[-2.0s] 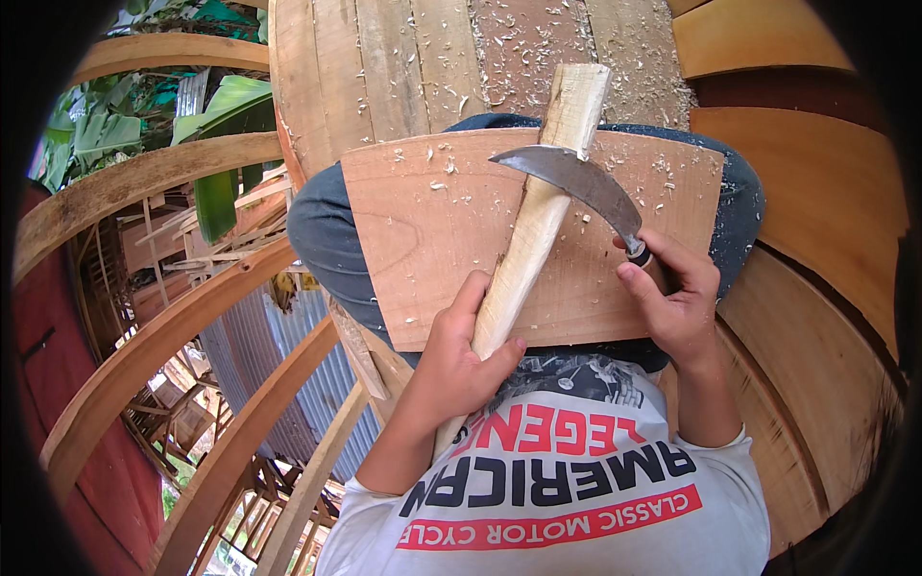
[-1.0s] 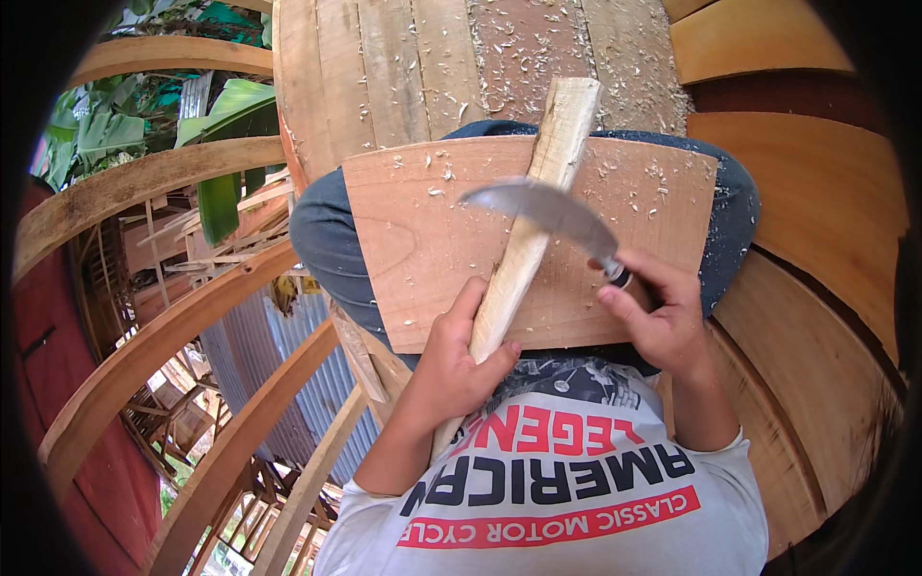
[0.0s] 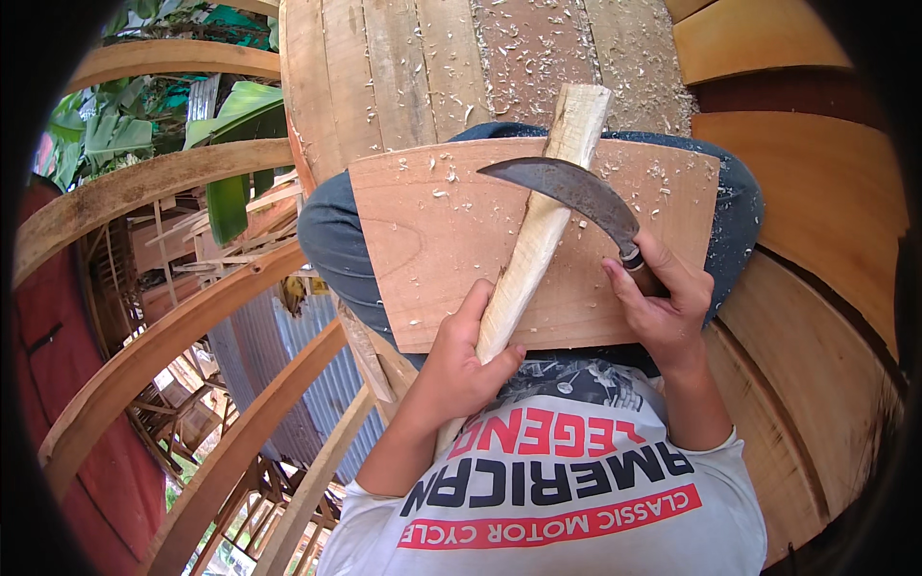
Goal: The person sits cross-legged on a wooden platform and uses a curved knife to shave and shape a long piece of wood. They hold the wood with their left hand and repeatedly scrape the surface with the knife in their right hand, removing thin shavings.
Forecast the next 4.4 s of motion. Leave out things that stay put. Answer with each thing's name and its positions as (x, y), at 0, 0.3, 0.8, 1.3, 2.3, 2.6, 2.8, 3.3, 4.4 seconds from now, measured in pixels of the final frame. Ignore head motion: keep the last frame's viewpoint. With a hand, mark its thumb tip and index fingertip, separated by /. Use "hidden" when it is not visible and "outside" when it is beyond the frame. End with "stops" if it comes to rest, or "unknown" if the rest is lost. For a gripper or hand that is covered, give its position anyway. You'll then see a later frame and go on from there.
long pale piece of wood: (527, 259) (522, 245) (520, 251) (524, 253) (545, 255) (542, 252) (548, 251) (547, 248) (541, 248)
curved knife: (589, 194) (561, 258) (595, 186) (597, 181) (621, 181) (616, 174) (618, 172) (615, 163) (612, 170)
right hand: (613, 259)/(632, 225) (609, 297)/(615, 250) (614, 254)/(632, 218) (618, 264)/(625, 228) (625, 269)/(626, 240) (627, 245)/(637, 216) (627, 250)/(638, 218) (629, 275)/(616, 248) (628, 265)/(617, 232)

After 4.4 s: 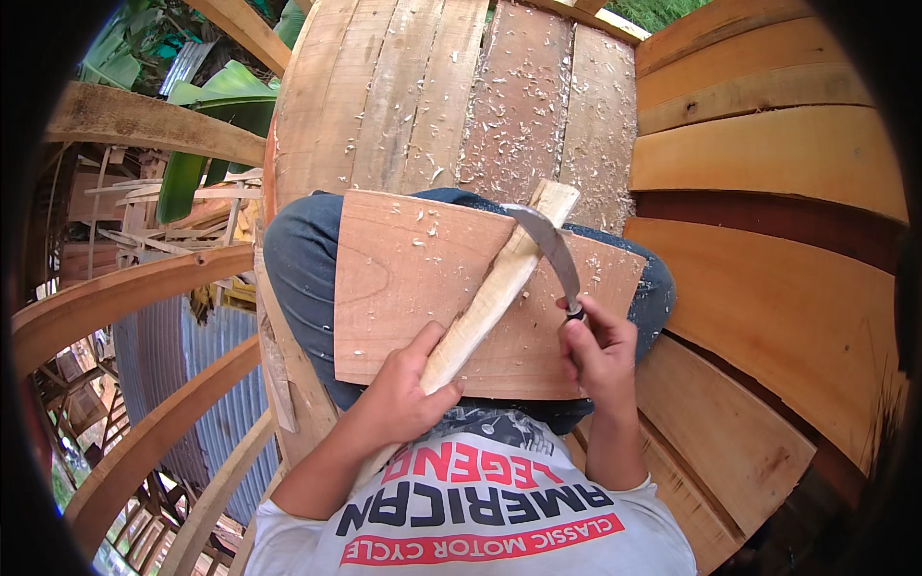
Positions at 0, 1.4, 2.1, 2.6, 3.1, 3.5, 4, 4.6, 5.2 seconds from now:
curved knife: (559, 256) (568, 251) (561, 250) (577, 251) (570, 244) (564, 256) (498, 322) (561, 244) (538, 267)
right hand: (556, 334)/(550, 306) (565, 328)/(560, 299) (570, 311)/(564, 284) (569, 318)/(578, 288) (566, 305)/(578, 279) (564, 329)/(559, 303) (558, 326)/(559, 295) (575, 306)/(571, 275) (566, 315)/(576, 283)

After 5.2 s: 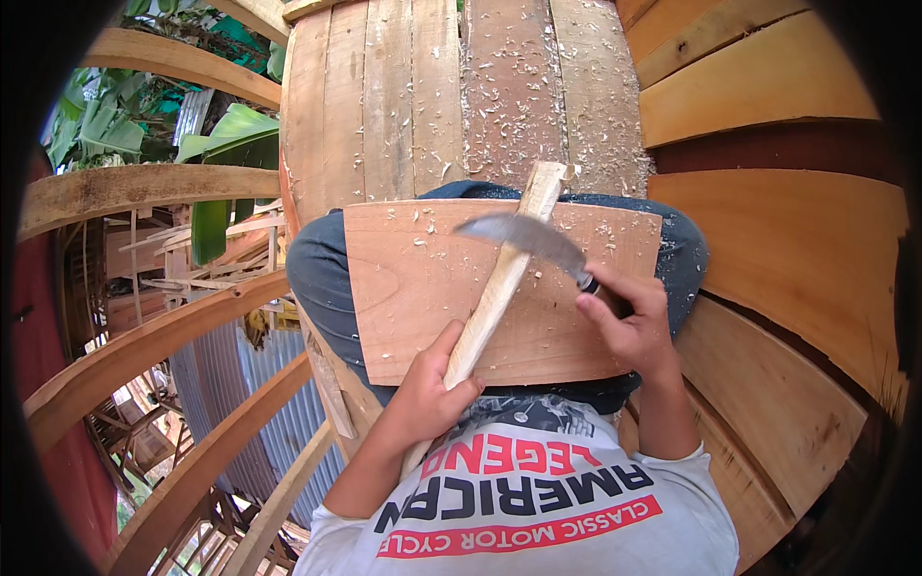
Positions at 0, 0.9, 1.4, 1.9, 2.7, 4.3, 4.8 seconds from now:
long pale piece of wood: (497, 295) (487, 293) (490, 276) (481, 274) (493, 275) (470, 262) (440, 263)
curved knife: (550, 243) (625, 162) (619, 208) (646, 205) (564, 276) (551, 255) (511, 277)
left hand: (479, 381)/(479, 342) (474, 383)/(475, 342) (484, 368)/(459, 332) (461, 367)/(425, 339) (478, 370)/(437, 339) (463, 369)/(417, 340) (437, 367)/(403, 342)
right hand: (587, 288)/(592, 254) (605, 251)/(609, 230) (630, 265)/(629, 260) (644, 246)/(667, 266) (577, 294)/(639, 294) (563, 271)/(637, 272) (543, 293)/(600, 292)

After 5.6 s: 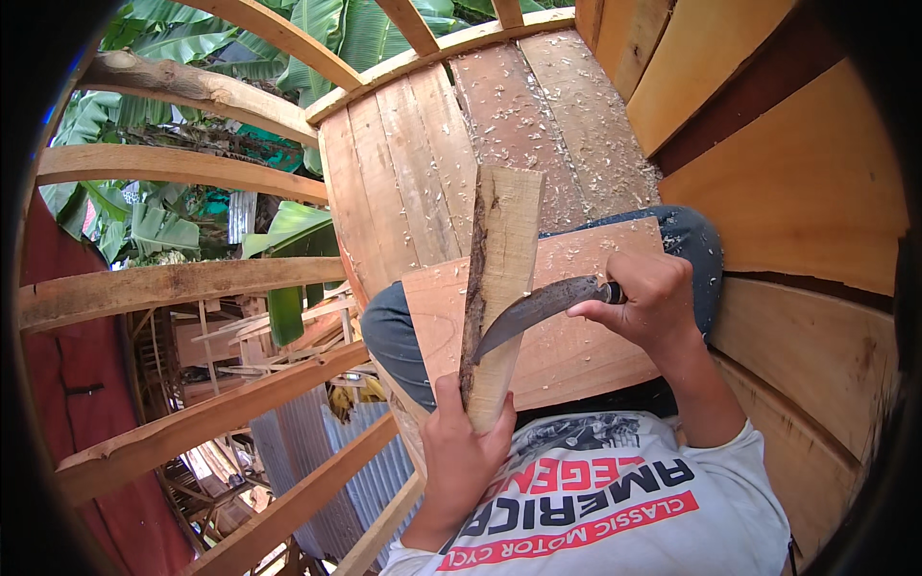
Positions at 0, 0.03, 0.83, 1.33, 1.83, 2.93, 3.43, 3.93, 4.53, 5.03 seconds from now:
long pale piece of wood: (496, 310) (497, 309) (514, 328) (518, 321) (572, 363) (522, 311) (519, 317) (523, 347) (531, 312) (541, 325)
curved knife: (550, 298) (553, 296) (625, 217) (544, 330) (682, 152) (561, 333) (567, 314) (687, 141) (579, 296) (572, 305)
left hand: (508, 395)/(469, 377) (510, 397)/(472, 379) (515, 414)/(487, 396) (523, 427)/(524, 396) (537, 459)/(543, 425) (531, 396)/(491, 378) (530, 407)/(488, 382) (528, 426)/(487, 403) (537, 372)/(502, 343) (542, 381)/(513, 351)
right hand: (564, 310)/(629, 296) (574, 289)/(637, 283) (636, 241)/(678, 259) (558, 348)/(621, 326) (658, 201)/(692, 230) (573, 352)/(635, 332) (577, 328)/(650, 304) (666, 190)/(705, 223) (589, 310)/(637, 308) (592, 304)/(643, 299)

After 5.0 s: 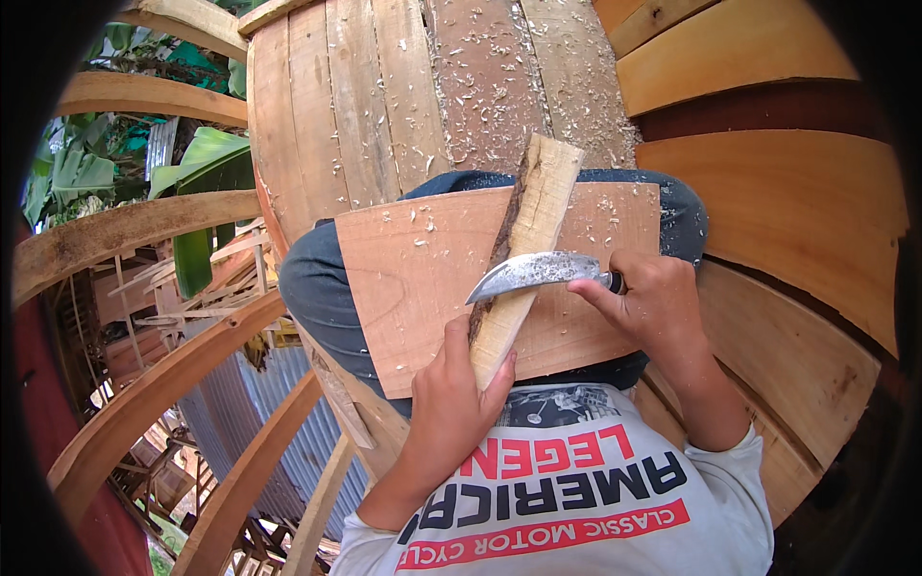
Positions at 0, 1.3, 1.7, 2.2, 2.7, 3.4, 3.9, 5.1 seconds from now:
long pale piece of wood: (510, 288) (566, 275) (561, 290) (570, 287) (563, 286) (530, 236) (526, 230) (520, 226)
curved knife: (549, 268) (665, 163) (680, 164) (690, 168) (681, 168) (594, 240) (588, 220) (563, 194)
left hand: (509, 356)/(473, 317) (552, 363)/(514, 312) outside outside (687, 513)/(733, 487) (543, 317)/(510, 284) (524, 319)/(508, 281) (528, 311)/(503, 287)
right hand: (579, 271)/(630, 271) (603, 221)/(602, 213) (623, 202)/(627, 206) (634, 204)/(637, 209) (616, 217)/(616, 206) (601, 265)/(623, 274) (604, 234)/(655, 236) (581, 232)/(618, 243)

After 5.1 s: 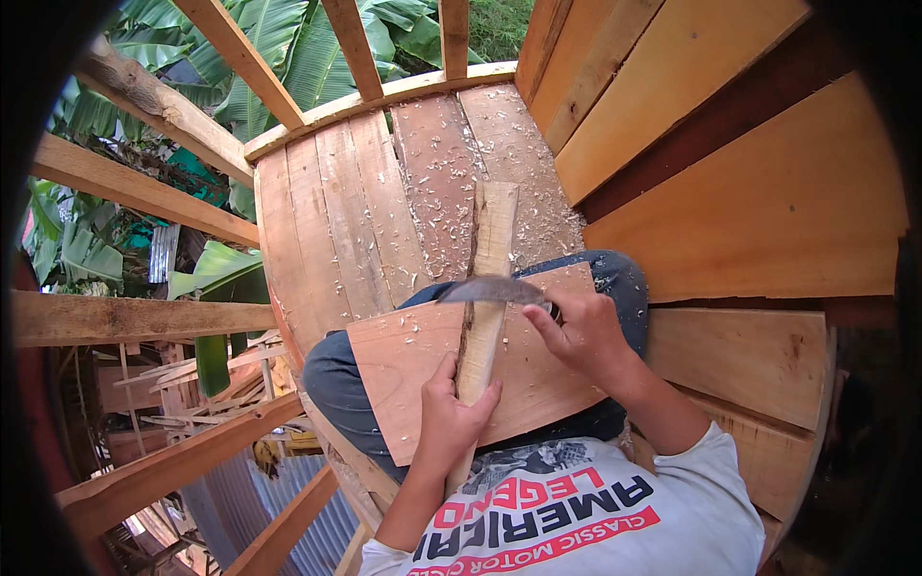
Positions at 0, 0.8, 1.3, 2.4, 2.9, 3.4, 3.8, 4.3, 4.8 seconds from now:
long pale piece of wood: (483, 320) (486, 325) (509, 325) (505, 354) (503, 354) (501, 369) (499, 351) (478, 327) (480, 327)
curved knife: (507, 289) (520, 278) (543, 273) (560, 264) (551, 262) (555, 263) (563, 252) (510, 335) (526, 307)
left hand: (499, 383)/(477, 369) (499, 390)/(477, 377) (510, 399)/(486, 381) unknown
right hand: (523, 314)/(559, 316) (530, 295)/(555, 288) (530, 279)/(533, 266) (518, 303)/(518, 306) (515, 305)/(509, 297) (514, 304)/(518, 310) (520, 293)/(512, 295) (537, 332)/(552, 334) (569, 296)/(571, 294)

